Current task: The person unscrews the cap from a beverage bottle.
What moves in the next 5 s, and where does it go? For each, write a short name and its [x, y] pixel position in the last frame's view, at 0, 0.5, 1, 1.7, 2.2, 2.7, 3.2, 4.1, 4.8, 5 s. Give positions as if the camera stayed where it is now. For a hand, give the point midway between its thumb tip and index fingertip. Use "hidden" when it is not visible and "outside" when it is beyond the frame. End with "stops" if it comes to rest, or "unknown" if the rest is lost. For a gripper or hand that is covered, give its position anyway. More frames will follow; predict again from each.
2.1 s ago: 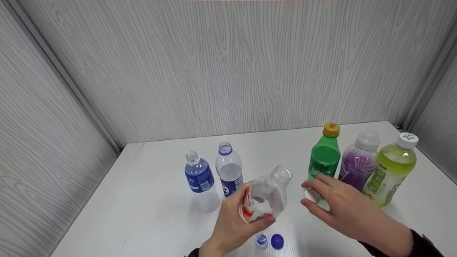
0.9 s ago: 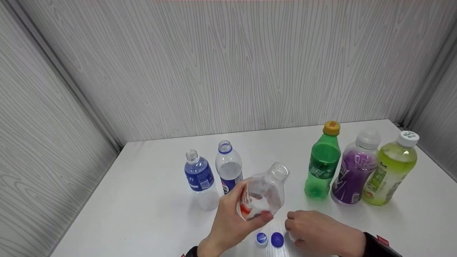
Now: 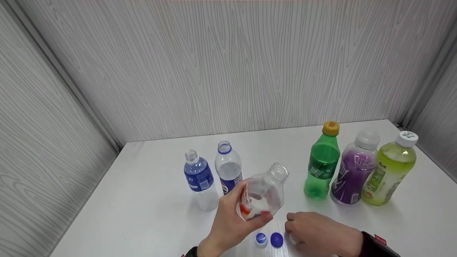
clear bottle with red and white label: [256, 202] [259, 204] [265, 208] [266, 208] [266, 185] [269, 173] [266, 174] stops
left hand: [261, 192] [265, 193] [271, 197] [273, 197] [268, 176] [266, 162] stops
right hand: [290, 239] [284, 197] [286, 184] [279, 184] [275, 164] [271, 148] [266, 150] [265, 151] [266, 148] [272, 143]

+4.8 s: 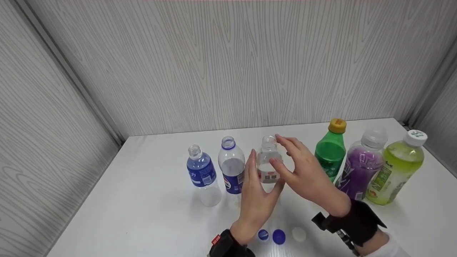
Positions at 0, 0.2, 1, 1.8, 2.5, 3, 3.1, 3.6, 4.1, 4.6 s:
green soda bottle: [328, 160] [328, 160] [328, 160] [325, 162] [323, 170] [322, 186] [320, 193] [288, 210] [275, 211] [278, 218]
yellow bottle cap: [338, 126] [338, 126] [338, 126] [337, 126] [335, 134] [338, 144] [337, 150] [332, 178] [319, 184] [325, 189]
left hand: [265, 160] [267, 159] [298, 172] [317, 159] [320, 160] [327, 173] [324, 178] [295, 196] [280, 202] [284, 208]
right hand: [270, 145] [277, 140] [328, 123] [327, 123] [324, 128] [325, 139] [323, 145] [317, 173] [312, 173] [317, 180]

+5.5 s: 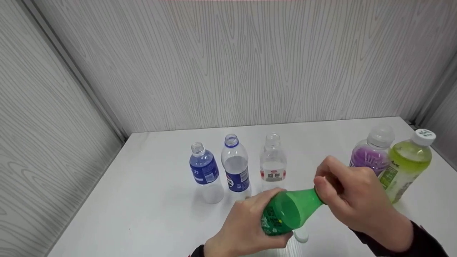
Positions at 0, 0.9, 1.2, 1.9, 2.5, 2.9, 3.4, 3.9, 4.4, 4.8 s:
green soda bottle: [279, 217] [278, 216] [278, 222] [279, 212] [280, 221] [281, 226] [280, 214] [282, 223] [284, 235] [281, 215]
left hand: [287, 210] [287, 207] [289, 216] [286, 202] [293, 214] [295, 221] [287, 204] [295, 217] [299, 232] [289, 207]
right hand: [316, 177] [319, 180] [321, 189] [315, 172] [323, 185] [323, 196] [316, 174] [323, 186] [327, 206] [311, 180]

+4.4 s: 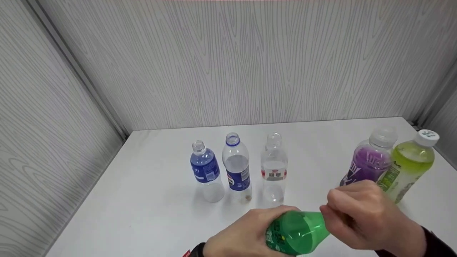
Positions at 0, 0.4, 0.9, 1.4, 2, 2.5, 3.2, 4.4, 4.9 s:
green soda bottle: [285, 235] [282, 215] [283, 224] [282, 215] [281, 216] [280, 211] [281, 215] [281, 215] [278, 208]
left hand: [300, 232] [290, 207] [295, 218] [291, 208] [292, 209] [287, 202] [290, 206] [291, 206] [284, 198]
right hand: [328, 206] [312, 180] [318, 188] [307, 179] [308, 183] [310, 182] [306, 175] [310, 178] [308, 175]

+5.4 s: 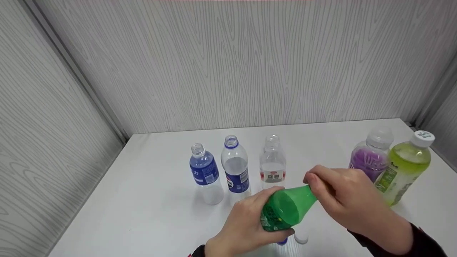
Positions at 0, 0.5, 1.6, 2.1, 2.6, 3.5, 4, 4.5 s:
green soda bottle: [278, 213] [277, 212] [277, 212] [272, 206] [263, 201] stops
yellow bottle cap: [322, 184] [320, 181] [322, 182] [331, 164] [329, 178] [319, 220] [319, 231] [317, 233]
left hand: [287, 205] [286, 203] [285, 203] [280, 197] [271, 190] stops
right hand: [305, 178] [304, 169] [306, 171] [317, 158] [315, 174] [308, 223] [309, 234] [309, 236]

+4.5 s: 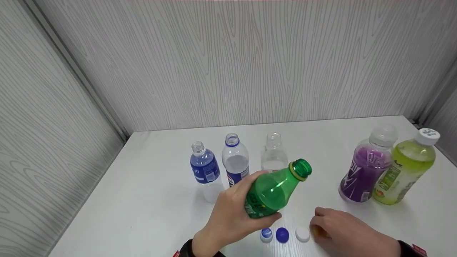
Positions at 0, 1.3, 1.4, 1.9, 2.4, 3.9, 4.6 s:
green soda bottle: [264, 198] [284, 214] [284, 215] [254, 210] [217, 198] [201, 198] [203, 197]
left hand: [271, 189] [290, 204] [289, 204] [259, 196] [218, 186] [197, 185] [191, 182]
right hand: [310, 234] [307, 191] [304, 191] [262, 187] [212, 174] [190, 175] [218, 159]

